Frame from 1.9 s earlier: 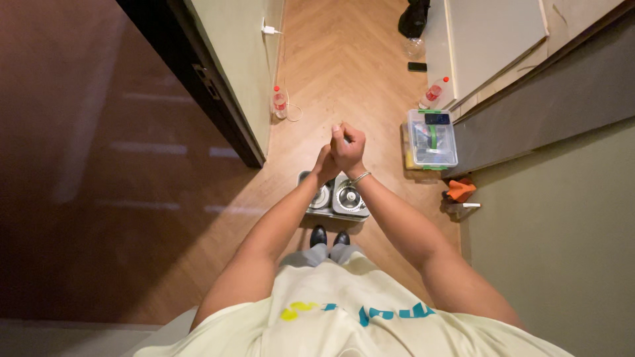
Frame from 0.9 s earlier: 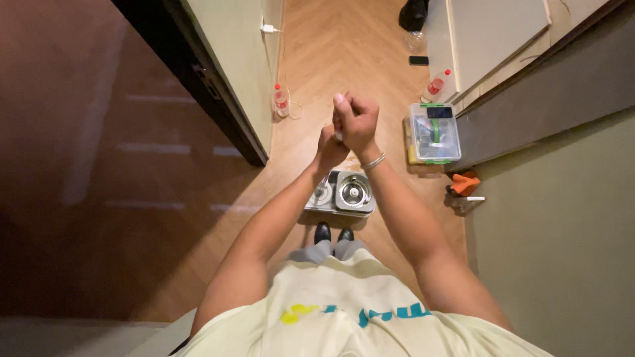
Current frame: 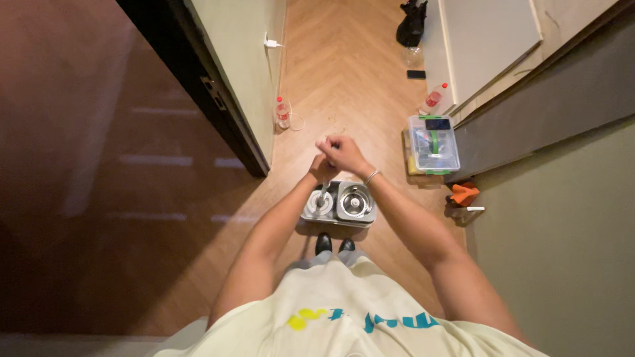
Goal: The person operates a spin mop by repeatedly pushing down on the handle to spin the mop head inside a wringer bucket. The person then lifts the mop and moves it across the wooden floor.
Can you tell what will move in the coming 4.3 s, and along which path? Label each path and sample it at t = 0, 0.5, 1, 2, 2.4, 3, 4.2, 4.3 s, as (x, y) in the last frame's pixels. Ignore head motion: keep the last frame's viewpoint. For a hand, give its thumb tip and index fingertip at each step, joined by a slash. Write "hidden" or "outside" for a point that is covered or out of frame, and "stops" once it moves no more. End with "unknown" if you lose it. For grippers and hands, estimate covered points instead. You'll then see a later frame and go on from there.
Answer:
spin mop with metal handle and round white head: (325, 187) (325, 194) (325, 188) (325, 203) (329, 206) (337, 200) (329, 214) (328, 216)
left hand: (344, 161)/(342, 152) (350, 153)/(350, 154) (342, 173)/(341, 165) (350, 171)/(349, 169) (350, 189)/(349, 176) (351, 167)/(349, 154) (345, 204)/(347, 194) (343, 197)/(344, 183)
right hand: (317, 142)/(329, 155) (338, 118)/(340, 141) (323, 148)/(331, 156) (335, 142)/(339, 159) (332, 167)/(339, 176) (331, 156)/(338, 148) (319, 197)/(328, 200) (318, 199)/(326, 200)

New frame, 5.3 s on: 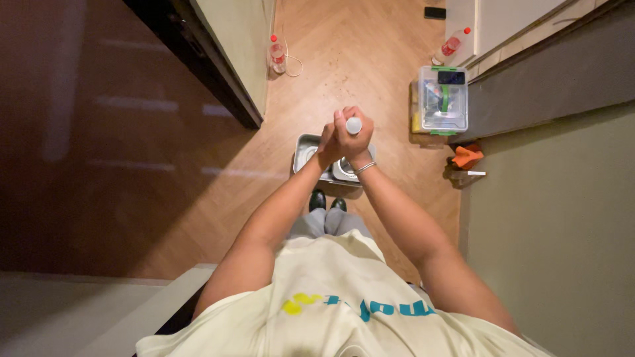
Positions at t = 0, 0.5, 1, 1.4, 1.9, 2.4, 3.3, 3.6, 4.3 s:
spin mop with metal handle and round white head: (329, 152) (324, 159) (338, 137) (330, 150) (327, 151) (338, 138) (321, 152) (321, 154) (327, 156)
left hand: (357, 131)/(356, 116) (346, 149)/(349, 136) (372, 95)/(371, 84) (356, 118)/(354, 119) (343, 143)/(341, 130) (369, 96)/(366, 79) (337, 139)/(337, 125) (342, 130)/(338, 105) (349, 126)/(349, 119)
right hand: (337, 114)/(344, 126) (321, 133)/(327, 140) (360, 66)/(369, 55) (345, 93)/(346, 103) (324, 121)/(332, 129) (347, 70)/(359, 75) (313, 120)/(321, 129) (309, 119)/(319, 124) (328, 110)/(335, 123)

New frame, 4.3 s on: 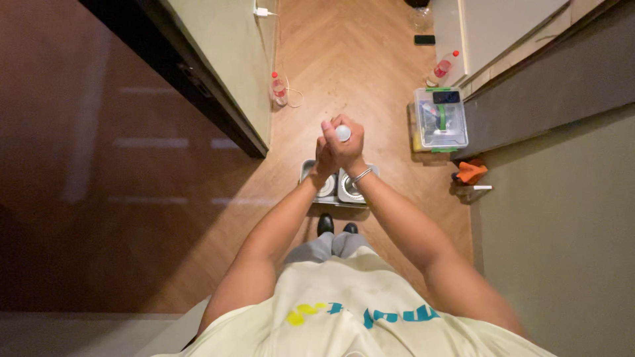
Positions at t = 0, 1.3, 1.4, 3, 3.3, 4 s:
spin mop with metal handle and round white head: (328, 169) (349, 176) (347, 167) (335, 204) (338, 204) (322, 232)
left hand: (349, 138)/(348, 133) (362, 145)/(359, 132) (366, 143)/(359, 129) (348, 188)/(341, 186) (350, 213)/(340, 206) (335, 203)/(331, 210)
right hand: (326, 123)/(334, 135) (341, 114)/(350, 134) (350, 113)/(355, 131) (331, 159)/(345, 168) unknown

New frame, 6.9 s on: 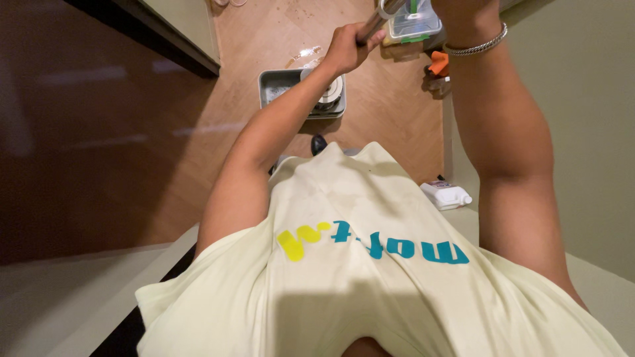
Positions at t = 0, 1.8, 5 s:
spin mop with metal handle and round white head: (352, 48) (358, 62) hidden
left hand: (384, 32)/(366, 41) (406, 44)/(376, 38) unknown

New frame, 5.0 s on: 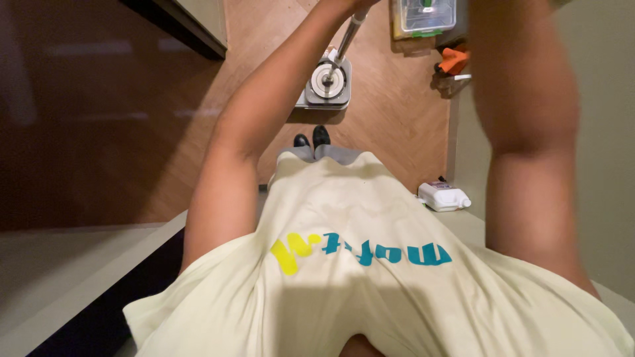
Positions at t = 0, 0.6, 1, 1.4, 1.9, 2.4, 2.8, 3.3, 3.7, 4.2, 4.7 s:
spin mop with metal handle and round white head: hidden hidden hidden hidden (348, 38) (341, 23) (346, 23) (351, 20) (352, 24) stops

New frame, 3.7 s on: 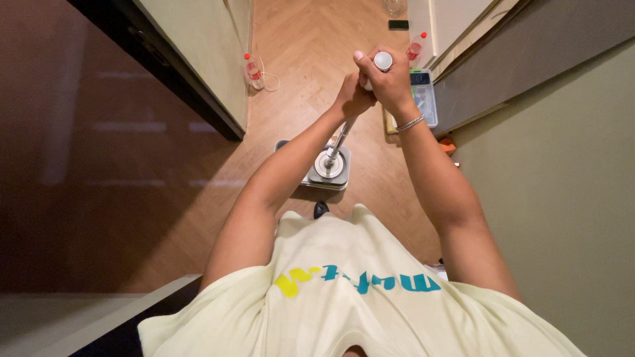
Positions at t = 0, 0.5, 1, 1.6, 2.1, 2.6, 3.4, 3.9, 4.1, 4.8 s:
left hand: (378, 91)/(377, 89) (375, 95)/(378, 89) (381, 95)/(379, 90) (383, 93)/(381, 87) (375, 94)/(376, 89) (377, 99)/(374, 95) (378, 89)/(376, 79) (375, 88)/(371, 86) (374, 88)/(369, 85) (370, 84)/(366, 84)
right hand: (358, 55)/(366, 70) (353, 64)/(362, 74) (379, 48)/(370, 71) (373, 58)/(374, 63) (355, 72)/(360, 77) (365, 79)/(361, 88) (348, 73)/(354, 78) (361, 54)/(363, 72) (355, 49)/(360, 70) (351, 47)/(356, 66)

